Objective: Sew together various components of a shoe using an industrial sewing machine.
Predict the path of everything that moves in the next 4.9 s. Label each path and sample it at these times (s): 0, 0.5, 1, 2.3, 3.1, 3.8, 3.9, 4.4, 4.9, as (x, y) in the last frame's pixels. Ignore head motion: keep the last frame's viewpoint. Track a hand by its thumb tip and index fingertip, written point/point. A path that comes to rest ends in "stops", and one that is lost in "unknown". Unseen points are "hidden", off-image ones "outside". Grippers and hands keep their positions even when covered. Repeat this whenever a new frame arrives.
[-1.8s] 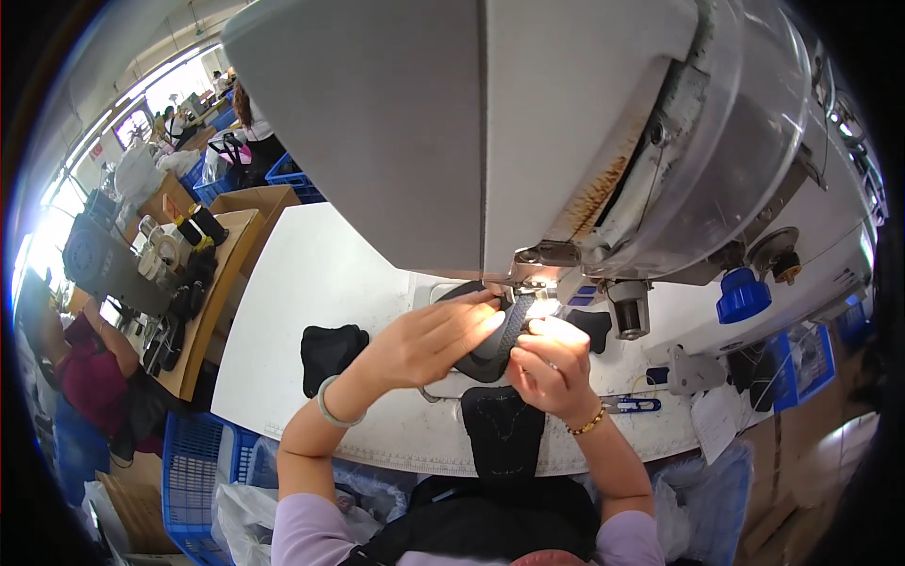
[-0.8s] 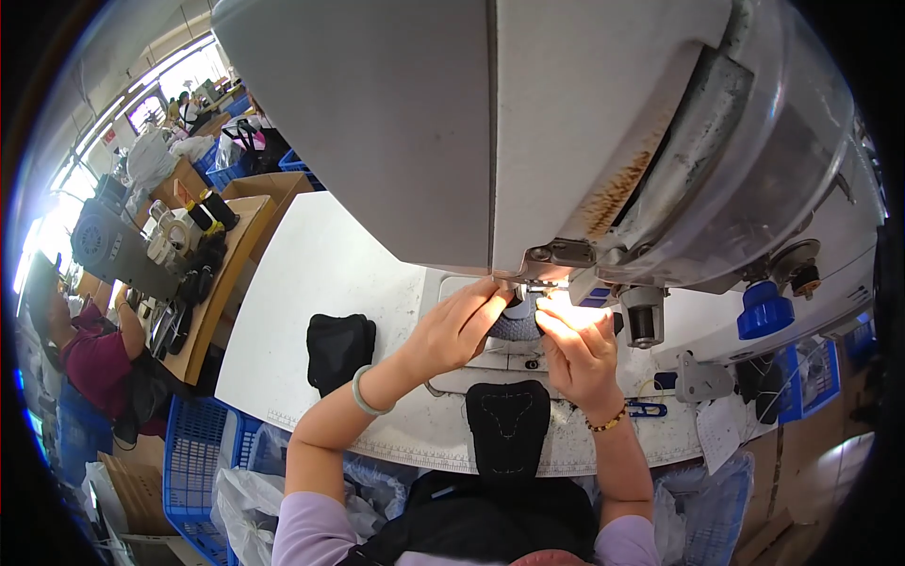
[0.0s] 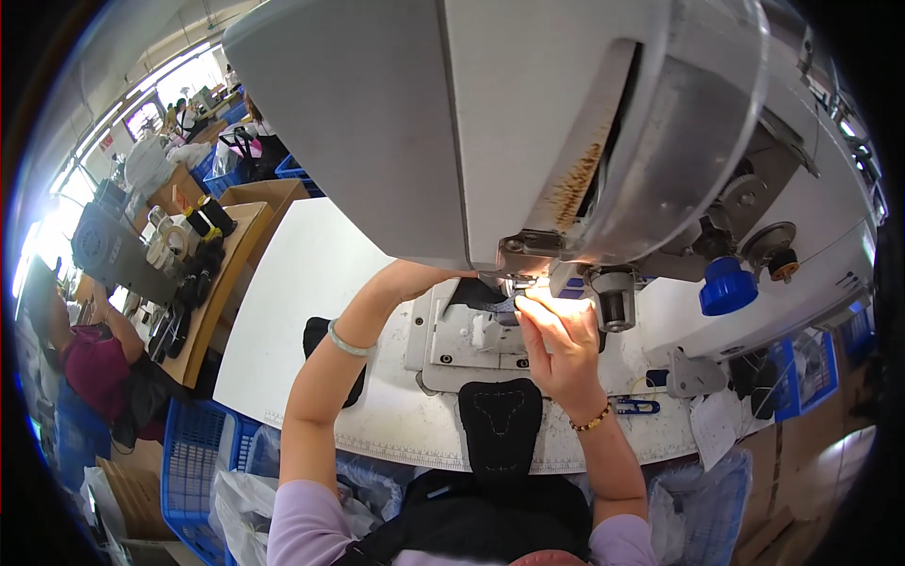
black mesh shoe tongue with patch: (484, 293) (483, 313) (491, 317) (510, 325) (503, 319) (359, 351) stops
black mesh shoe tongue: (501, 426) (501, 426) (501, 426) (501, 426) (501, 426) (501, 426) (501, 426) (498, 424) (513, 381)
small black three-lobed patch: (587, 324) (587, 324) (587, 324) (587, 324) (587, 324) (585, 329) (593, 345) (498, 401) (524, 372)
left hand: (482, 265)/(486, 253) (484, 283)/(495, 269) (487, 303)/(498, 310) (496, 300)/(506, 300) (473, 271)/(484, 266) (334, 334)/(312, 324) (370, 342)/(351, 323) (486, 402)/(483, 385) (503, 361)/(514, 351)
right hand: (523, 321)/(519, 303) (508, 341)/(493, 326) (527, 350)/(506, 338) (562, 333)/(543, 317) (601, 310)/(600, 293) (596, 326)/(605, 324) (587, 339)/(597, 337) (504, 412)/(511, 410) (512, 384)/(517, 380)

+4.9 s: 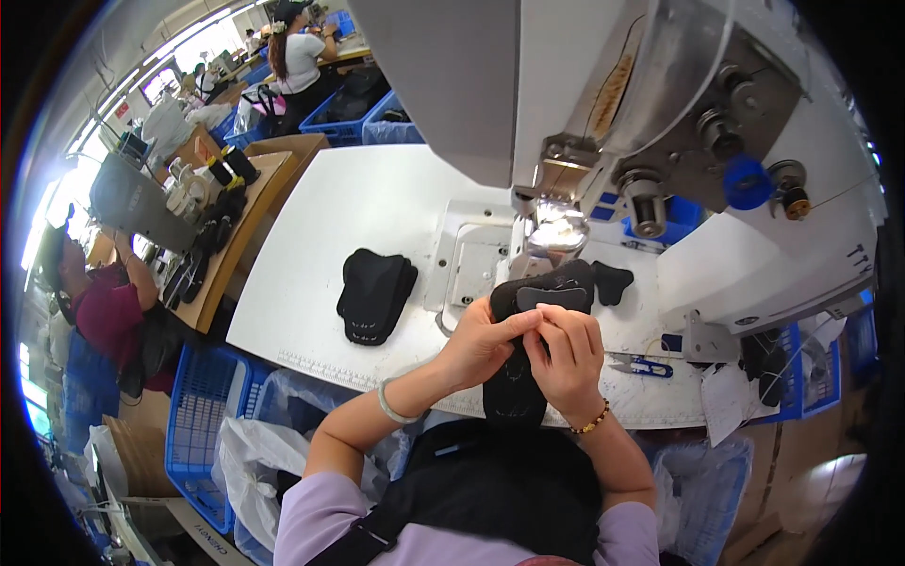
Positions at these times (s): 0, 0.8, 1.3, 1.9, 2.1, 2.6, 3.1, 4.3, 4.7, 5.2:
black mesh shoe tongue: (534, 314) (528, 310) (525, 309) (512, 294) (508, 264) (521, 256) (522, 254) (527, 244) (531, 249) (517, 247)
small black three-lobed patch: (547, 301) (536, 297) (532, 294) (503, 271) (499, 242) (511, 229) (511, 222) (495, 228) (494, 239) (491, 243)
left hand: (524, 299)/(534, 291) (528, 290)/(536, 293) (533, 300)/(535, 294) (499, 274)/(505, 266) (495, 234)/(505, 231) (513, 214)/(522, 216) (522, 232)/(525, 228) (517, 230)/(524, 230) (520, 231)/(524, 219) (497, 221)/(500, 216)
right hand: (531, 325)/(537, 320) (554, 292)/(571, 297) (550, 290)/(569, 293) (537, 327)/(520, 307) (536, 292)/(520, 259) (534, 286)/(534, 250) (533, 293)/(533, 257) (586, 278)/(587, 247) (578, 253)/(582, 249) (583, 242)/(583, 235)

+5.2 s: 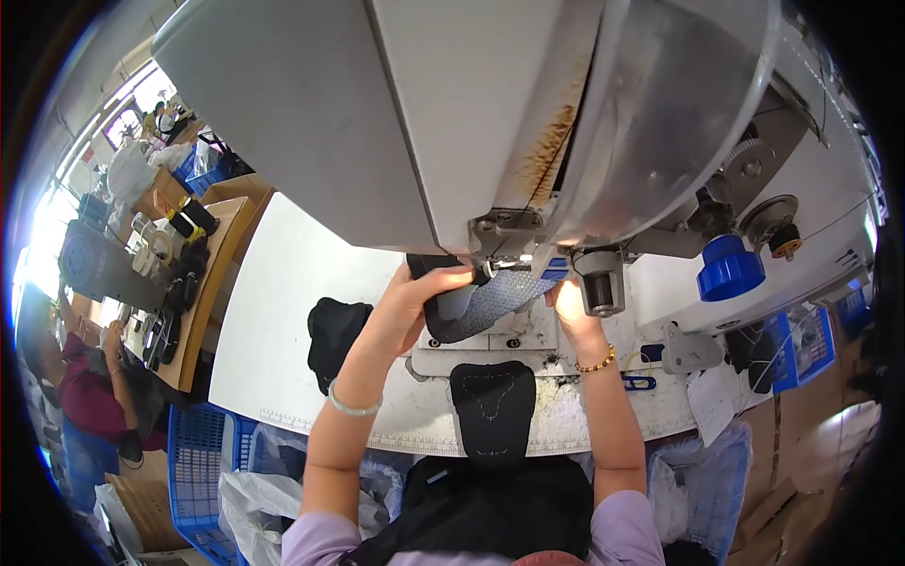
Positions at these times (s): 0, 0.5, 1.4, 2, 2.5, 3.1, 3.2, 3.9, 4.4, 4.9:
black mesh shoe tongue: (481, 294) (485, 303) (497, 298) (499, 305) (491, 291) (490, 284) (490, 284) (497, 288) (474, 292) (488, 313)
small black three-lobed patch: (452, 294) (475, 309) (488, 313) (500, 318) (489, 307) hidden hidden hidden hidden hidden
left hand: (456, 268)/(461, 259) (478, 288)/(479, 278) (459, 324)/(482, 303) (476, 332)/(500, 307) (466, 301)/(488, 285) (464, 286)/(476, 275) (464, 289)/(475, 277) (461, 301)/(479, 285) (458, 306)/(481, 277) (468, 326)/(488, 295)
right hand: (553, 269)/(553, 261) (573, 280)/(574, 271) (533, 323)/(520, 310) (537, 329)/(529, 319) (518, 321)/(509, 308) (518, 306)/(515, 287) (516, 308)/(513, 291) (516, 312)/(512, 297) (519, 302)/(519, 282) (510, 346)/(505, 341)

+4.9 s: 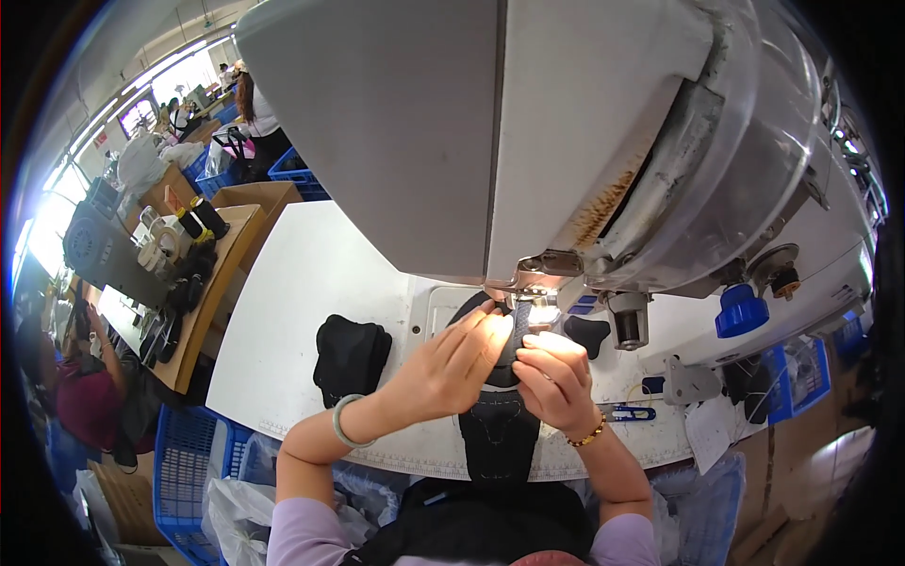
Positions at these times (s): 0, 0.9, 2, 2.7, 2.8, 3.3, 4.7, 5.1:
black mesh shoe tongue: (499, 340) (508, 320) (481, 325) (489, 330) (490, 330) (521, 345) (503, 327) (400, 298)
small black three-lobed patch: hidden hidden (473, 304) (474, 307) (475, 307) (498, 334) (490, 303) (399, 282)
left hand: (480, 352)/(501, 323) (481, 327)/(495, 306) (483, 294)/(495, 281) (484, 313)/(495, 316) (484, 312)/(495, 311) (510, 336)/(514, 328) (477, 289)/(489, 286) (385, 277)/(392, 273)
right hand: (518, 372)/(515, 367) (532, 347)/(523, 330) (516, 351)/(507, 332) (521, 356)/(507, 345) (523, 356)/(508, 343) (558, 338)/(551, 324) (605, 316)/(606, 299) (600, 317)/(609, 307)

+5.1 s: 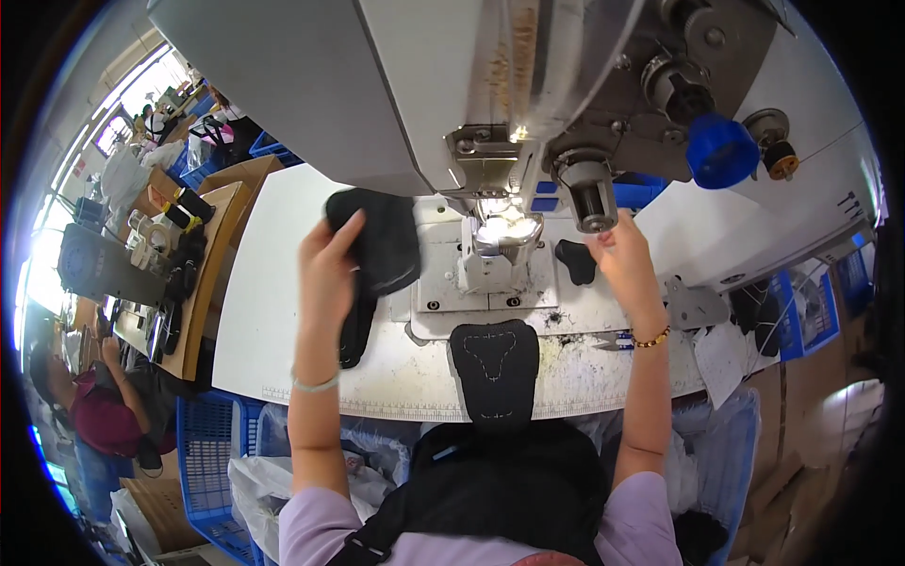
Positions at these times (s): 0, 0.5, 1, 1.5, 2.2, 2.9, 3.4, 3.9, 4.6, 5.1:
black mesh shoe tongue: (378, 241) (339, 313) stops
black mesh shoe tongue: (495, 372) (495, 372) (492, 357) (490, 329) (486, 324) (479, 260) (481, 262) (473, 256) (476, 250) (479, 243)
small black three-lobed patch: (373, 224) (338, 297) stops
small black three-lobed patch: (574, 260) (562, 264) (474, 340) (476, 324) (468, 321) (454, 237) (449, 225) (439, 214) (428, 216) (428, 224)
left hand: (359, 221)/(367, 217) (475, 356)/(461, 323) (472, 324)/(478, 316) (487, 314)/(497, 303) (479, 301)/(492, 292) (457, 214)/(471, 222) (457, 212)/(471, 219) (462, 221)/(465, 211) (459, 226)/(472, 230) (468, 228)/(470, 222)
right hand: (590, 241)/(599, 230) (584, 263)/(593, 261) (500, 348)/(506, 346) (515, 317)/(531, 315) (530, 325)/(530, 324) (507, 274)/(494, 243) (497, 290)/(487, 244) (516, 279)/(491, 247) (543, 265)/(528, 247) (553, 227)/(553, 216)

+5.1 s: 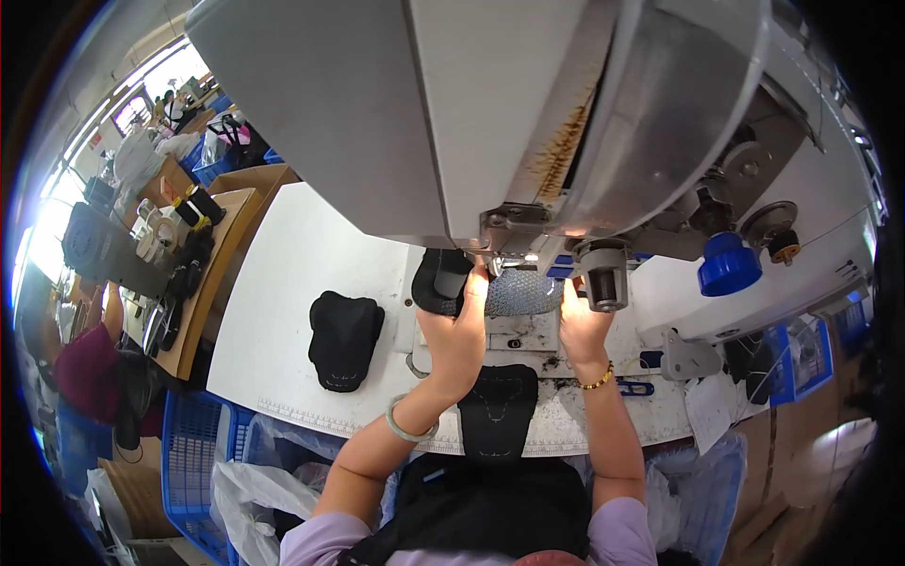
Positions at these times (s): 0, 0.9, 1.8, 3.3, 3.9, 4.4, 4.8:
small black three-lobed patch: (451, 277) (474, 304) (480, 301) (483, 301) hidden hidden hidden
left hand: (481, 273)/(484, 267) (474, 285)/(477, 273) (423, 315)/(426, 289) (462, 290)/(484, 278) (463, 292)/(479, 274) (465, 301)/(476, 286) (468, 311)/(486, 285)
right hand: (560, 275)/(562, 265) (560, 281)/(576, 270) (534, 321)/(521, 309) (515, 321)/(499, 303) (501, 322)/(497, 304) (512, 312)/(510, 299) (513, 308)/(513, 294)

